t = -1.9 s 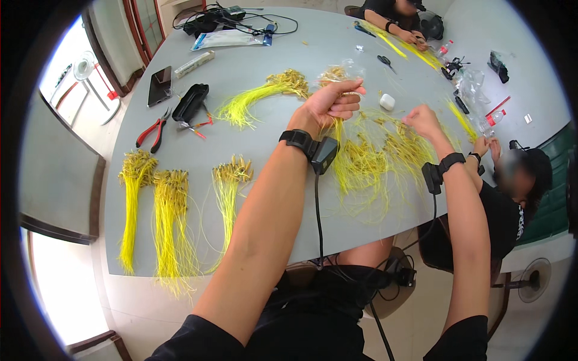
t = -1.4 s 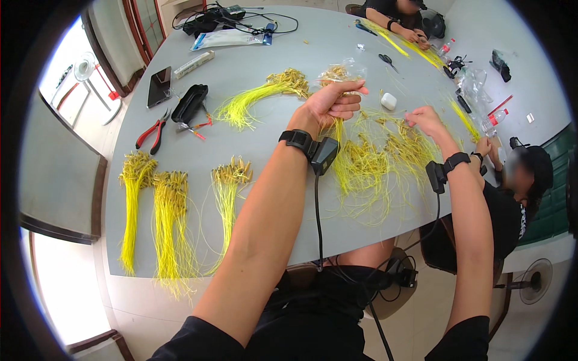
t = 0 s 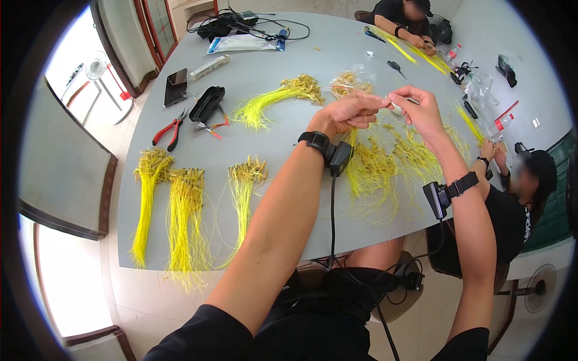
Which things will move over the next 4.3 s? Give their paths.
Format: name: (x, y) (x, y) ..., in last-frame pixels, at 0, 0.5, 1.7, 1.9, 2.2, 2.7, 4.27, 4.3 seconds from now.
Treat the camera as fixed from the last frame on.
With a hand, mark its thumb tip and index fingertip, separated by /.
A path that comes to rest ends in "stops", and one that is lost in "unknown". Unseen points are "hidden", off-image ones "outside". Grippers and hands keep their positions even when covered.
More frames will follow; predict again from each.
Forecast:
bundle of yellow strings with gold tips: (354, 143) (354, 143) (354, 136) (355, 133) (355, 130) (354, 130) (347, 137) (348, 137)
yellow string with gold tip: (386, 108) (391, 97) (459, 96) (419, 109) (360, 111) (353, 116) hidden hidden
left hand: (386, 99)/(391, 109) (385, 103)/(390, 111) (363, 85)/(373, 91) (359, 83)/(369, 87) (354, 84)/(366, 87) (353, 81)/(366, 83) (368, 87)/(375, 96) (371, 89)/(376, 98)
right hand: (392, 97)/(391, 98) (409, 86)/(404, 89) (469, 59)/(456, 58) (428, 71)/(417, 74) (363, 84)/(363, 90) (350, 89)/(352, 94) (390, 110)/(383, 106) (390, 110)/(383, 105)

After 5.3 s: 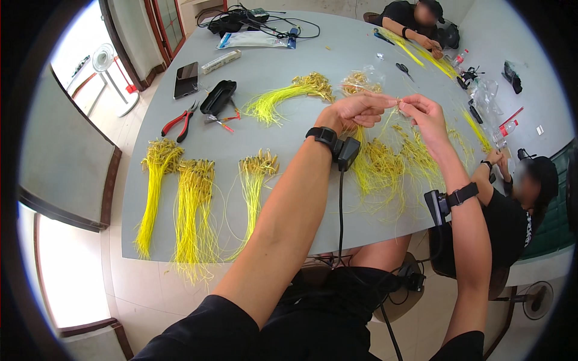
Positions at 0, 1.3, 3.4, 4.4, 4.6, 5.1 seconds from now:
bundle of yellow strings with gold tips: (360, 141) (361, 145) (352, 119) (353, 126) stops
yellow string with gold tip: (389, 118) (438, 95) hidden hidden hidden hidden
left hand: (393, 101)/(394, 107) (398, 122)/(400, 128) (353, 69)/(350, 82) (352, 74)/(349, 86) (355, 76)/(352, 87) (363, 81)/(362, 91)
right hand: (403, 105)/(400, 103) (487, 73)/(481, 71) (359, 133)/(363, 131) (407, 121)/(407, 119) (403, 128)/(405, 126) (399, 115)/(399, 115)

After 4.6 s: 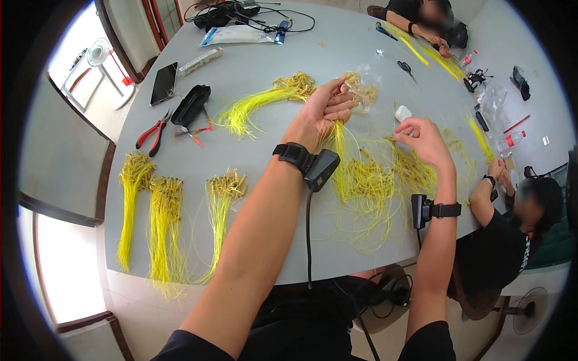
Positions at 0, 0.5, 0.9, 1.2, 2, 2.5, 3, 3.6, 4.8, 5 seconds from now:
bundle of yellow strings with gold tips: (339, 138) (338, 141) (337, 145) (340, 149) (346, 146) (352, 141) (356, 147) (359, 132) (371, 135) (373, 137)
yellow string with gold tip: (396, 150) (390, 141) (387, 140) (385, 135) (390, 123) (387, 107) (388, 123) (389, 126) hidden hidden
left hand: (345, 77)/(339, 91) (353, 84)/(350, 96) (371, 97)/(373, 109) (385, 119)/(385, 128) (388, 106)/(379, 114) (382, 87)/(370, 95) (391, 101)/(374, 108) (357, 87)/(370, 89) (366, 80)/(371, 83) (371, 84)/(378, 88)
right hand: (399, 138)/(402, 135) (394, 124)/(394, 124) (394, 125)/(390, 121) (395, 121)/(393, 118) (401, 113)/(395, 109) (393, 122)/(383, 122) (395, 111)/(385, 116) (391, 117)/(382, 123) (379, 121)/(386, 116) (379, 120)/(389, 119)

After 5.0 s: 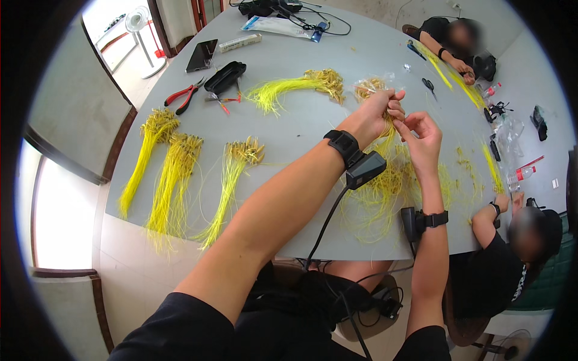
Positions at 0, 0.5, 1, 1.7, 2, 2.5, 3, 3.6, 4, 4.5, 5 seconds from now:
bundle of yellow strings with gold tips: (388, 140) (387, 137) (390, 115) (371, 125) (374, 137) (374, 142) (377, 133) (378, 131) (379, 130) (382, 133) (379, 142)
yellow string with gold tip: hidden hidden hidden (402, 159) (411, 143) (415, 135) (412, 112) (414, 106) (416, 104) (416, 109) (421, 124)
left hand: (393, 90)/(399, 94) (386, 75)/(394, 83) (364, 57)/(361, 61) (374, 67)/(371, 71) (406, 93)/(409, 103) (420, 122)/(419, 122) (410, 88)/(409, 83) (408, 85)/(406, 79) (406, 85)/(403, 77) (413, 95)/(413, 87) (422, 114)/(420, 110)
right hand: (396, 122)/(405, 123) (397, 129)/(402, 114) (444, 123)/(436, 123) (402, 146)/(404, 146) (417, 127)/(418, 130) (426, 120)/(426, 119) (409, 133)/(415, 136) (425, 121)/(419, 139) (429, 126)/(427, 144) (430, 126)/(427, 142) (423, 120)/(421, 112)

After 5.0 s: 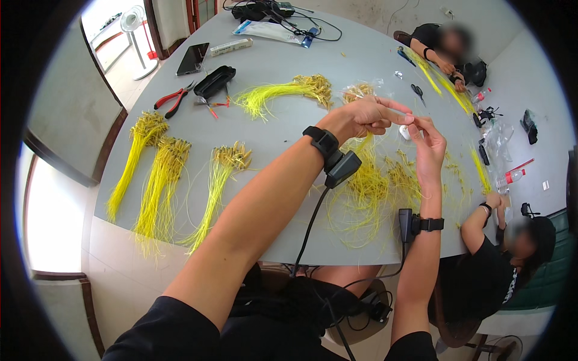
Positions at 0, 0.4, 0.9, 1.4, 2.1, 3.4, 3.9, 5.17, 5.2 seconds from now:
bundle of yellow strings with gold tips: (367, 147) (365, 151) (364, 155) (363, 156) (365, 158) hidden hidden (355, 141) (356, 141)
yellow string with gold tip: (408, 129) (408, 132) (408, 134) (413, 122) (447, 126) (168, 195) hidden hidden hidden
left hand: (409, 120)/(408, 115) (411, 116)/(410, 124) (412, 125)/(408, 136) (406, 125)/(410, 135) (401, 131)/(410, 139) (389, 127)/(396, 136) (391, 122)/(398, 133) (360, 84)/(363, 96) (361, 84)/(364, 96)
right hand: (411, 125)/(409, 117) (415, 126)/(412, 121) (419, 125)/(414, 120) (433, 121)/(429, 115) (501, 118)/(499, 111) (171, 161)/(173, 159) (181, 128)/(179, 123) (401, 155)/(405, 153) (399, 155)/(402, 153)

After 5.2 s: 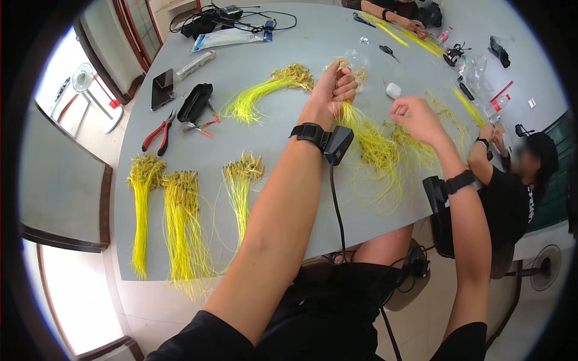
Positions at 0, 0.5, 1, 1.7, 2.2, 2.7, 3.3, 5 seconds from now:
bundle of yellow strings with gold tips: (350, 116) (352, 118) (351, 113) (354, 115) (356, 120) (355, 119) (356, 117) (350, 102)
yellow string with gold tip: (397, 132) (394, 117) (378, 98) (456, 97) (353, 107) hidden hidden hidden
left hand: (337, 61)/(345, 71) (345, 64)/(350, 73) (345, 69)/(360, 70) (344, 69)/(364, 71) (351, 71)/(366, 76) (354, 67)/(363, 70) (352, 64)/(347, 72) (308, 54)/(328, 57)
right hand: (395, 117)/(397, 114) (389, 101)/(389, 100) (380, 74)/(378, 73) (484, 48)/(465, 33) (353, 88)/(354, 87) (353, 82)/(357, 68) (348, 92)/(348, 70) (336, 110)/(349, 77)

